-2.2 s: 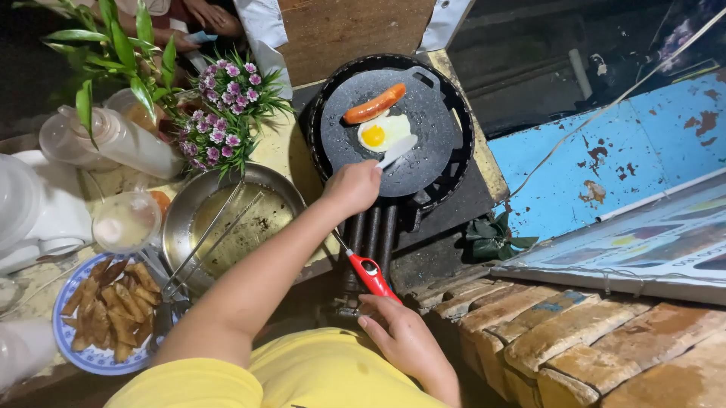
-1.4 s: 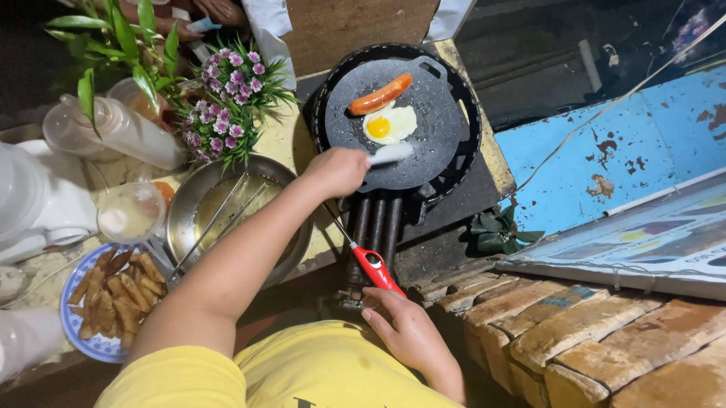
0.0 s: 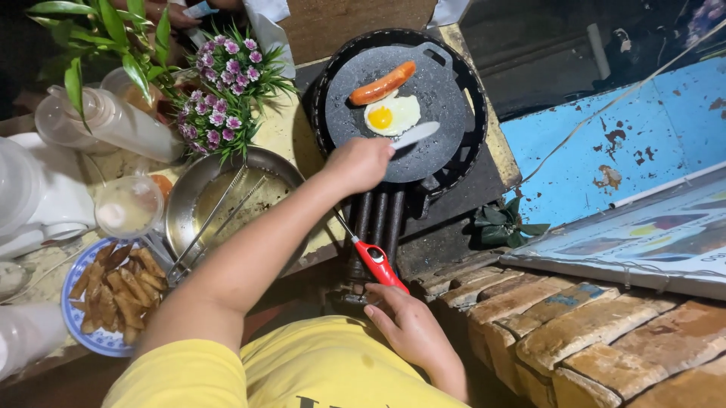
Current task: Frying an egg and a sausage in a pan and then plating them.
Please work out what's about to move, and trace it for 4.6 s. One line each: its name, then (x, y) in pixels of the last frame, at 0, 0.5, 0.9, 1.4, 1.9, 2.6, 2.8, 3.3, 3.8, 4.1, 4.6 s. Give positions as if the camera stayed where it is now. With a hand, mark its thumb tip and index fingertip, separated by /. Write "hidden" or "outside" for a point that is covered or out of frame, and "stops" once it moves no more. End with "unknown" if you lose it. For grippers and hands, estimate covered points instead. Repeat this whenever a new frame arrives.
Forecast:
white plastic rice paddle: (414, 135) (423, 137) (363, 124) (351, 123) (360, 131) (364, 91) (373, 106) (395, 89) (381, 89) (371, 70) (367, 95)
fried egg: (392, 114) (392, 114) (392, 114) (394, 114) (407, 115) (426, 112) stops
sausage: (383, 85) (383, 85) (383, 85) (383, 85) (383, 85) (387, 87) (394, 96) (393, 97) (381, 88) (382, 78) (389, 94)
left hand: (391, 148)/(385, 171) (403, 159)/(401, 170) (342, 150)/(347, 153) (326, 141)/(332, 149) (335, 147)/(338, 159) (330, 120)/(348, 96) (334, 134)/(356, 112) (365, 113)/(375, 94) (351, 113)/(362, 100) (340, 100)/(352, 78) (340, 119)/(349, 102)

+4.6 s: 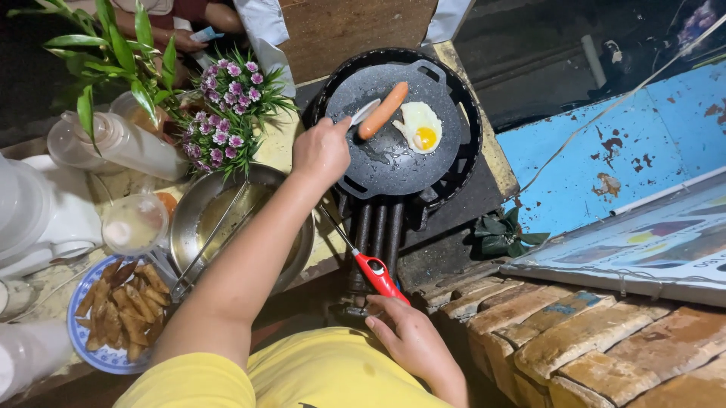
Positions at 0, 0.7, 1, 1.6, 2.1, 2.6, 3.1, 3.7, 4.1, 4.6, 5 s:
white plastic rice paddle: (364, 111) (400, 107) (380, 118) (369, 122) (364, 124) (354, 124) (361, 128) (378, 138) (385, 142) (390, 137) (375, 149)
sausage: (385, 110) (401, 119) (389, 124) (362, 138) (362, 138) (367, 141) (373, 144) (391, 151) (402, 151) (401, 151) (399, 157)
left hand: (338, 135)/(347, 118) (359, 129)/(385, 107) (339, 143)/(362, 124) (327, 149)/(349, 128) (329, 152)/(345, 134) (320, 154)/(330, 135) (328, 160)/(338, 140) (343, 170)/(351, 151) (350, 173)/(360, 154) (354, 166)/(363, 148) (335, 180)/(345, 160)

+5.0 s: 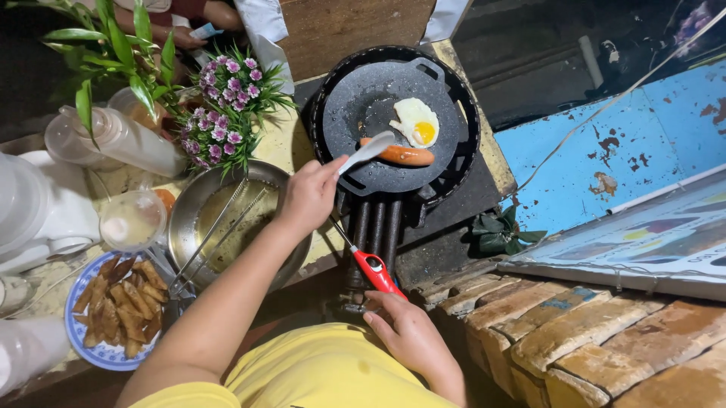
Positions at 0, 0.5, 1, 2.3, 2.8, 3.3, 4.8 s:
white plastic rice paddle: (373, 146) (382, 146) (364, 123) (365, 142) (379, 125) (381, 126) (378, 132)
sausage: (397, 154) (395, 148) (381, 133) (372, 143) (378, 135) stops
left hand: (334, 177)/(344, 157) (340, 175)/(358, 155) (325, 151)/(342, 133) (321, 168)/(343, 149) (335, 154)/(358, 134) (337, 155)/(359, 136) (336, 163)/(358, 141)

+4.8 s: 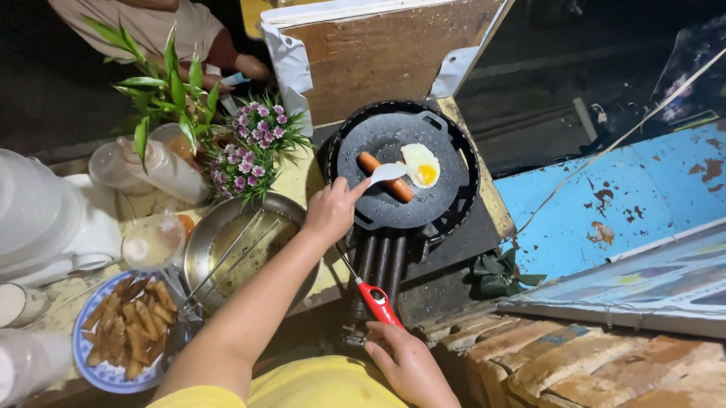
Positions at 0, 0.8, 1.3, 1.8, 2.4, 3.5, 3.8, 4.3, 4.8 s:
white plastic rice paddle: (387, 172) (389, 170) (387, 173) (372, 176) (380, 156) (392, 168) (384, 162) (405, 173) (419, 185)
sausage: (386, 177) (386, 176) (386, 177) (385, 177) (390, 167) (400, 176) (401, 176) (404, 173) (406, 171)
left hand: (347, 197)/(368, 179) (347, 197)/(368, 179) (345, 199)/(367, 181) (342, 205)/(350, 186) (346, 182)/(362, 165) (352, 193)/(372, 176) (345, 185)/(364, 169) (373, 193)/(387, 176) (375, 200)/(401, 187)

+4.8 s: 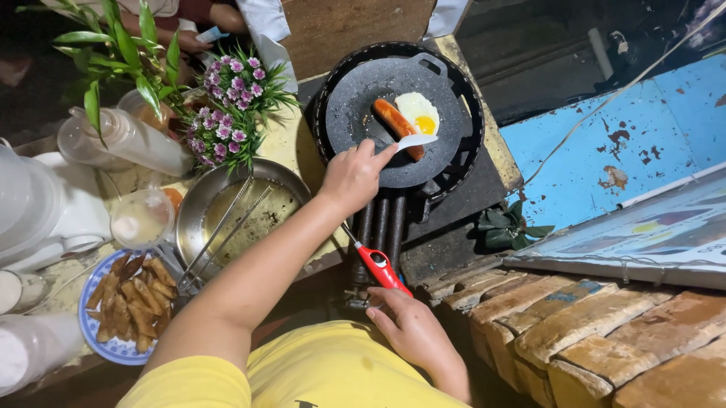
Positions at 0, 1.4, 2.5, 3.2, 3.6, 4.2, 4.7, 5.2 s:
white plastic rice paddle: (415, 141) (393, 135) (358, 106) (354, 111) (348, 118) (348, 116) (354, 134) (342, 108)
sausage: (399, 126) (386, 119) (375, 103) (367, 110) (368, 112) (372, 111) (366, 104) (367, 105)
left hand: (368, 161)/(395, 144) (348, 158)/(372, 140) (328, 135)/(338, 114) (315, 141)/(334, 122) (314, 149)/(329, 129) (316, 147)/(329, 128) (323, 161)/(334, 142) (316, 135)/(324, 116)

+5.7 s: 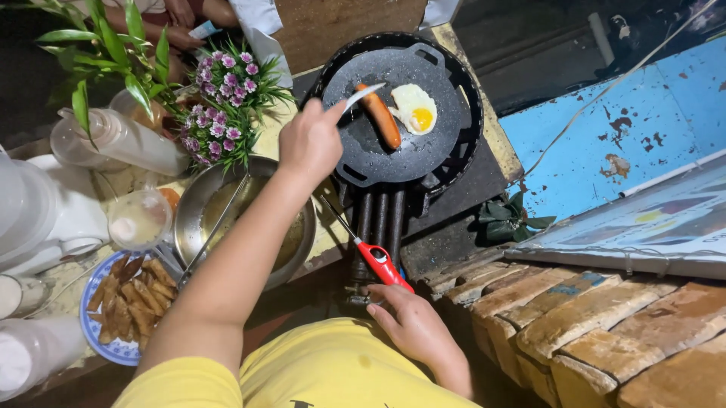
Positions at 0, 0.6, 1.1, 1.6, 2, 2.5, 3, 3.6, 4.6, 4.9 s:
white plastic rice paddle: (364, 93) (362, 118) (352, 124) (353, 125) (353, 126) (354, 127) (353, 128) (353, 128) (387, 108) (364, 119)
sausage: (380, 116) (367, 131) (364, 132) (365, 132) (365, 132) (365, 132) (365, 132) (365, 132) (380, 126) (367, 132)
left hand: (325, 124)/(345, 102) (318, 144)/(344, 125) (314, 158)/(332, 137) (315, 159)/(332, 138) (316, 160)/(333, 138) (314, 162)/(333, 140) (315, 165)/(334, 142) (316, 167)/(333, 143) (357, 130)/(370, 118) (329, 140)/(342, 130)

